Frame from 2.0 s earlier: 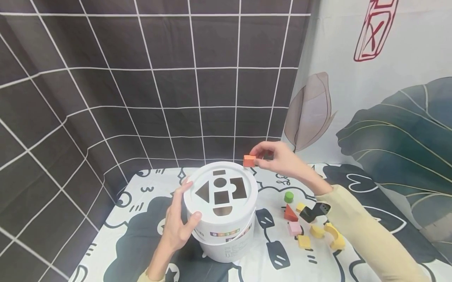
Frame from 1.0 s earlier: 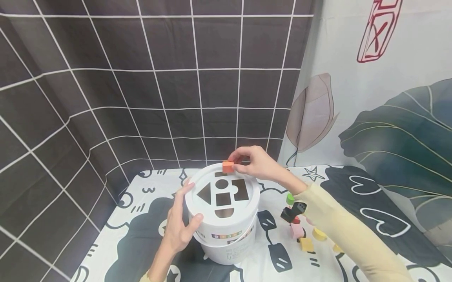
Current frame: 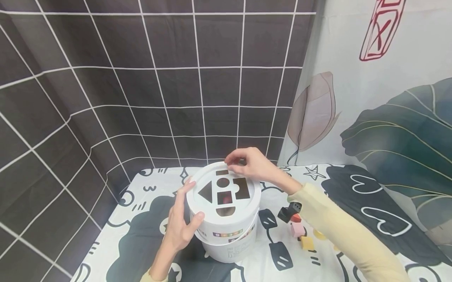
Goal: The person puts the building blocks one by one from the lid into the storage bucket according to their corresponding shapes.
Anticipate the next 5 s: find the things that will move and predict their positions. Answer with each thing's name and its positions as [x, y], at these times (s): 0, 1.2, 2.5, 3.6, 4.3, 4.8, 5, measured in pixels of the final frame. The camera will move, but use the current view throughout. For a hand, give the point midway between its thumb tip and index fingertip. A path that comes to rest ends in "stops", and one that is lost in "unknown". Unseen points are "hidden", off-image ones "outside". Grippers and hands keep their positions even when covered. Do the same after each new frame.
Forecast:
right hand: [231, 167] [296, 179] [300, 191] [299, 196] stops

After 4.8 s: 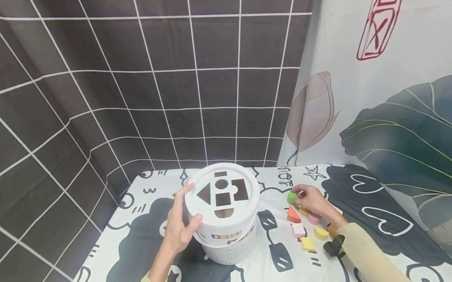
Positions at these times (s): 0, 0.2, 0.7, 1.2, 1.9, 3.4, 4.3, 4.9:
green cylinder block: [292, 197] [293, 196] [294, 192] [293, 189] [286, 185] [275, 169] [262, 167] [249, 169]
right hand: [296, 198] [297, 196] [298, 193] [297, 190] [290, 184] [279, 169] [267, 167] [253, 168]

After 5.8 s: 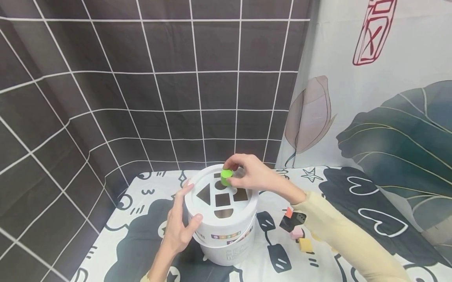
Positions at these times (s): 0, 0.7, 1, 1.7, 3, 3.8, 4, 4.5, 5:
right hand: [229, 177] [224, 180] [224, 181] [260, 169] [324, 205] [335, 225] [337, 228] [343, 233] [342, 234]

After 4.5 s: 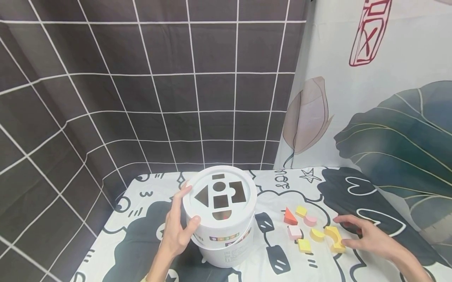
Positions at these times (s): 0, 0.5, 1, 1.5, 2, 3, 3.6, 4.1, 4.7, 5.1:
yellow arch block: [335, 240] [335, 240] [335, 240] [335, 239] [335, 234] [329, 217] [315, 204] [310, 196] [299, 189] [291, 186]
right hand: [341, 234] [341, 234] [341, 236] [341, 239] [341, 234] [332, 217] [320, 203] [316, 196] [305, 188] [297, 185]

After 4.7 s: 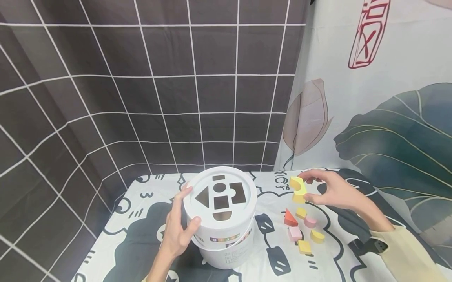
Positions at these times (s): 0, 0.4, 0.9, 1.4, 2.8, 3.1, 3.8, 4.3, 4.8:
yellow arch block: [299, 190] [291, 187] [278, 184] [267, 182] [240, 186] [238, 187] [238, 189] [239, 199] hidden
right hand: [305, 189] [297, 186] [285, 183] [273, 181] [245, 184] [243, 186] [243, 189] [244, 188] [269, 180]

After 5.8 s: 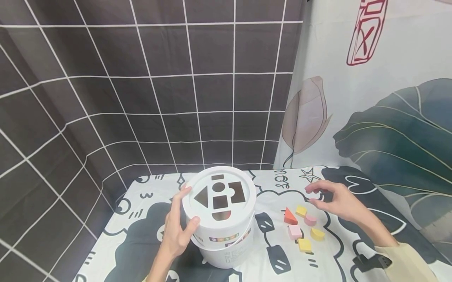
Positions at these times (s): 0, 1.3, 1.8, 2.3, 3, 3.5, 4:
right hand: [312, 198] [327, 219] [321, 222] [319, 223] [315, 223] [314, 222] [317, 218]

